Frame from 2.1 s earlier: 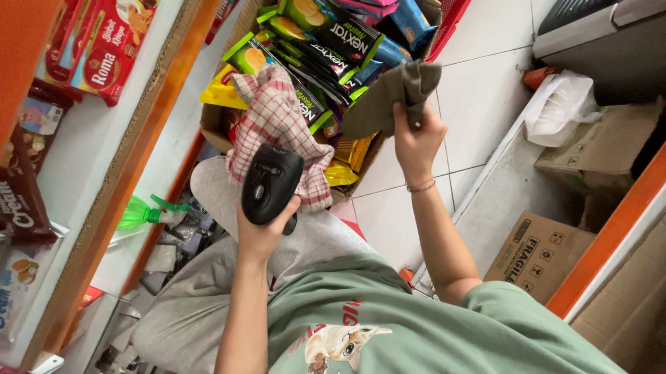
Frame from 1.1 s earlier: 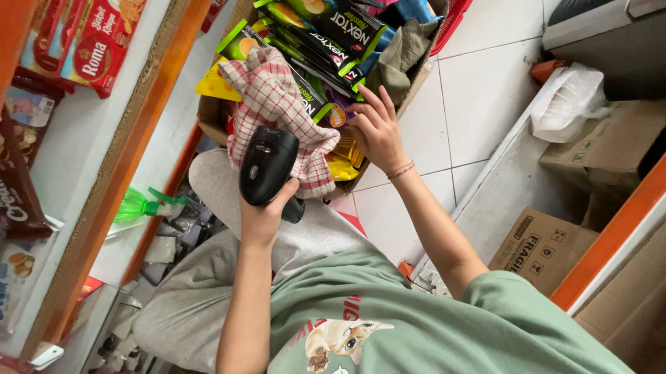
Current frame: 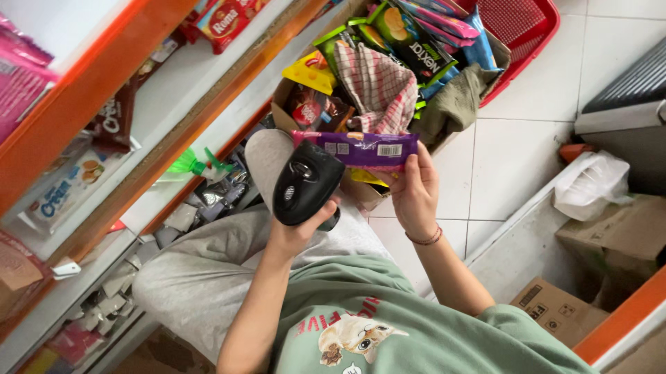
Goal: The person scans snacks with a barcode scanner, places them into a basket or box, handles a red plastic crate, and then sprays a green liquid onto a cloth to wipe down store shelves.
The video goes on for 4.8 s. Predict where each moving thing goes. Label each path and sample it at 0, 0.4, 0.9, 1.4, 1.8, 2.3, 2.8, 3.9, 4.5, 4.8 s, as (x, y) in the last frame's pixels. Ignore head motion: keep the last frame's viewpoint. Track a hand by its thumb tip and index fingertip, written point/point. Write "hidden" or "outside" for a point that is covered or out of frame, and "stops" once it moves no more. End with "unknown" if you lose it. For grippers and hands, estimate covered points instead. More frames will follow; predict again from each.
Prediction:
black barcode scanner: (306, 184) (298, 218) (220, 229) (205, 238) (196, 275) (157, 268) outside (15, 212) (38, 189) (38, 188)
purple and pink Willong cookie pack: (356, 150) (276, 160) (221, 210) (194, 219) (258, 181) (173, 195) outside outside outside outside
left hand: (336, 203)/(333, 178) (321, 228)/(307, 208) (250, 245)/(239, 206) (241, 255)/(224, 221) (233, 295)/(210, 234) (194, 273)/(175, 260) (64, 244)/outside (54, 195)/outside (85, 175)/outside (89, 179)/outside
right hand: (412, 153)/(400, 135) (340, 155)/(325, 137) (298, 212)/(280, 213) (250, 239)/(239, 208) (261, 200)/(257, 186) (240, 162)/(228, 130) (94, 65)/(88, 36) (49, 40)/(51, 19) (46, 34)/(49, 15) (40, 39)/(44, 20)

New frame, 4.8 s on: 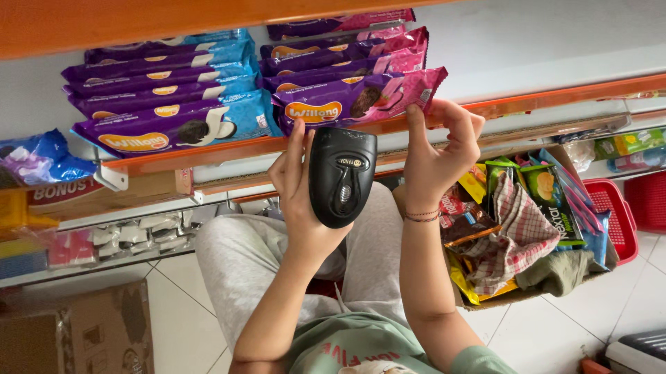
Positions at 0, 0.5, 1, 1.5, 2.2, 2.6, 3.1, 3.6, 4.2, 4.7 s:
black barcode scanner: (341, 176) (345, 171) (339, 171) (338, 195) (457, 262) (444, 243) (454, 247) (500, 240) (516, 235) (487, 243)
red and white checkered cloth: (512, 235) (512, 235) (512, 235) (512, 235) (489, 248) (488, 287) (500, 289) (561, 219) (556, 238) (556, 238)
purple and pink Willong cookie pack: (359, 100) (361, 95) (362, 92) (333, 81) stops
blue Willong snack pack: hidden hidden hidden hidden (548, 240) (548, 240) (543, 241) (526, 244) (570, 261) (559, 258)
left hand: (356, 185)/(313, 133) (355, 187)/(316, 132) (345, 187)/(320, 137) (365, 205)/(331, 169) (459, 287)/(465, 247) (445, 267)/(450, 247) (455, 273)/(459, 251) (502, 262)/(501, 236) (518, 255)/(514, 217) (500, 276)/(500, 251)
right hand: (410, 106)/(428, 104) (412, 104)/(438, 94) (436, 98)/(444, 94) (438, 161)/(456, 146) (474, 267)/(477, 260) (505, 276)/(505, 264) (518, 240)/(547, 237) (508, 245)/(518, 247) (572, 281)/(575, 280) (590, 287)/(591, 275)

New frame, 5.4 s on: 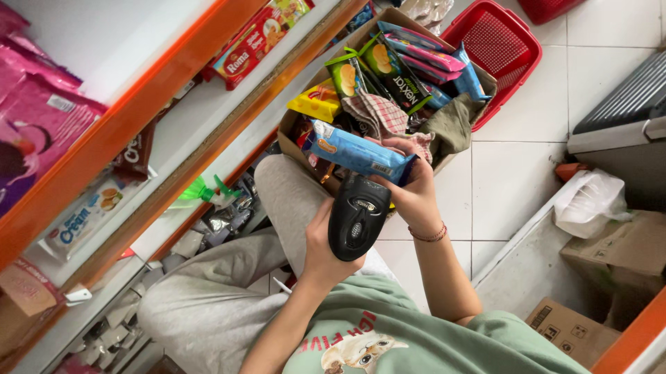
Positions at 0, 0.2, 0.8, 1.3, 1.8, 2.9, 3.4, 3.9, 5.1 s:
black barcode scanner: (358, 216) (332, 218) (259, 207) (207, 245) (229, 247) (216, 242) (199, 238) (206, 225) (351, 194)
olive green cloth: (451, 126) (451, 126) (451, 126) (451, 126) (451, 126) (451, 126) (451, 126) (451, 126) (471, 139)
blue Willong snack pack: (359, 154) (349, 159) (307, 200) (306, 164) (286, 157) (251, 156) (234, 66) (194, 52) (159, 68)
left hand: (363, 232)/(357, 211) (353, 234)/(341, 215) (291, 229)/(277, 202) (246, 268)/(219, 213) (272, 264)/(223, 203) (261, 245)/(238, 225) (233, 231)/(212, 219) (236, 219)/(219, 209) (368, 212)/(362, 203)
right hand: (370, 180)/(383, 144) (358, 188)/(372, 140) (335, 197)/(325, 173) (300, 186)/(297, 151) (295, 171)/(293, 135) (304, 135)/(296, 131) (281, 54)/(276, 53) (221, 21)/(226, 22) (442, 153)/(454, 139)

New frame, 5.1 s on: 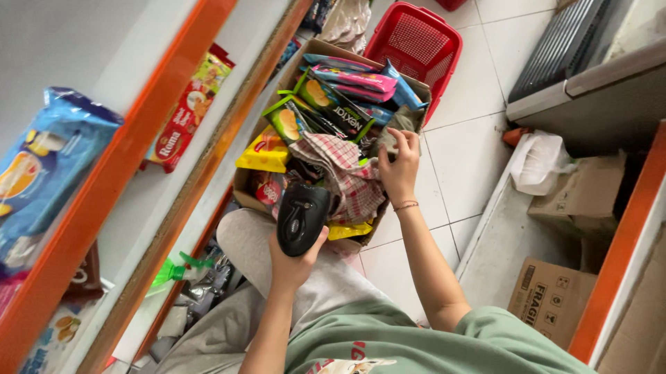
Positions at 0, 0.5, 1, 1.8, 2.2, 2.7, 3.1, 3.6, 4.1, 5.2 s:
black barcode scanner: (303, 218) (329, 209) (323, 205) (316, 206) (302, 214) (274, 328) (250, 367) (298, 349) (255, 366) (144, 333)
blue Willong snack pack: (378, 114) (368, 122) (380, 116) (384, 116) (364, 158) (315, 259) (273, 276) (267, 276) (268, 311) (153, 209)
left hand: (324, 230)/(317, 222) (349, 221)/(341, 212) (343, 216)/(335, 210) (336, 218)/(329, 212) (333, 232)/(324, 196) (312, 338)/(259, 271) (278, 353)/(255, 350) (319, 354)/(296, 344) (294, 366)/(270, 337) (189, 321)/(101, 303)
right hand: (381, 146)/(388, 130) (364, 138)/(371, 115) (371, 134)/(370, 114) (390, 131)/(393, 108) (399, 162)/(395, 142) (353, 227)/(328, 224) (309, 288)/(290, 257) (301, 298)/(289, 268) (307, 310)/(287, 309) (204, 179)/(196, 162)

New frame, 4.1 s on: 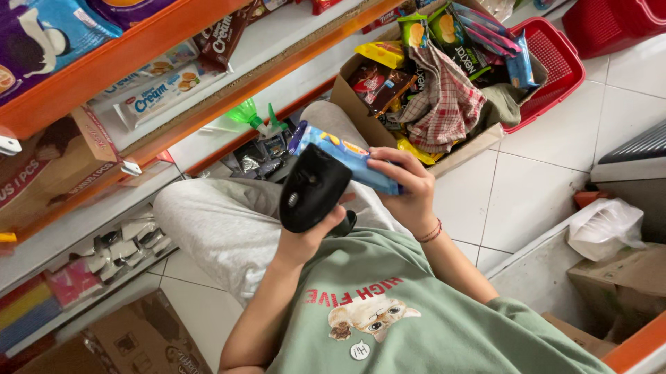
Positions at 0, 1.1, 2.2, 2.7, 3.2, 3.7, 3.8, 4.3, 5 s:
black barcode scanner: (312, 190) (299, 62) outside outside (336, 58) (430, 96) (437, 105) (448, 115) (450, 117)
blue Willong snack pack: (347, 158) outside outside outside outside stops
blue Willong snack pack: (520, 64) (520, 64) (520, 64) (520, 64) (520, 64) (520, 64) (520, 64) (532, 91) (538, 88)
left hand: (343, 210)/(338, 177) (332, 81)/(292, 11) (345, 10)/outside (358, 14)/outside (342, 38)/(314, 0) (444, 113)/(436, 84) (449, 119)/(444, 97) (459, 130)/(451, 116) (459, 132)/(453, 118)
right hand: (373, 182)/(370, 159) outside outside outside outside (508, 101)/(523, 89) (514, 109)/(525, 93) (507, 108)/(535, 95) (526, 89)/(532, 91)

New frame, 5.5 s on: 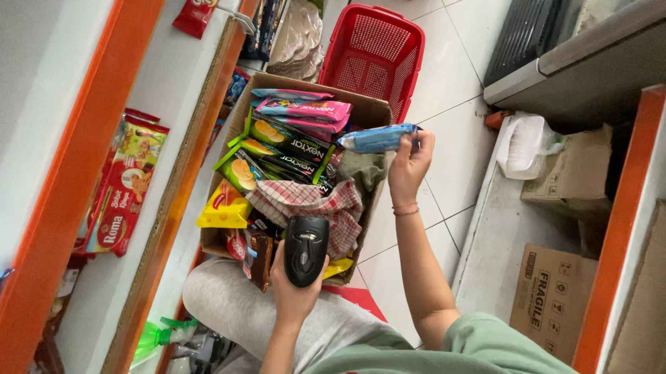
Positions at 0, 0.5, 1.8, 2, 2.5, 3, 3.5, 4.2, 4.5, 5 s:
black barcode scanner: (306, 249) (287, 300) outside outside outside outside outside outside outside (91, 373)
blue Willong snack pack: (378, 138) (322, 249) (222, 363) outside outside outside (163, 355) outside outside outside
left hand: (327, 256)/(310, 242) (316, 310)/(274, 264) outside outside outside outside outside outside/(85, 370) (127, 367)/(74, 355) (116, 354)/(61, 352)
right hand: (407, 135)/(406, 140) (351, 224)/(341, 219) (262, 344)/(250, 306) (259, 358)/(245, 342) (274, 346)/(242, 348) (235, 371)/(220, 343) (210, 303)/(201, 289) (75, 225)/(66, 207) (58, 225)/(46, 202) (45, 223)/(43, 195)

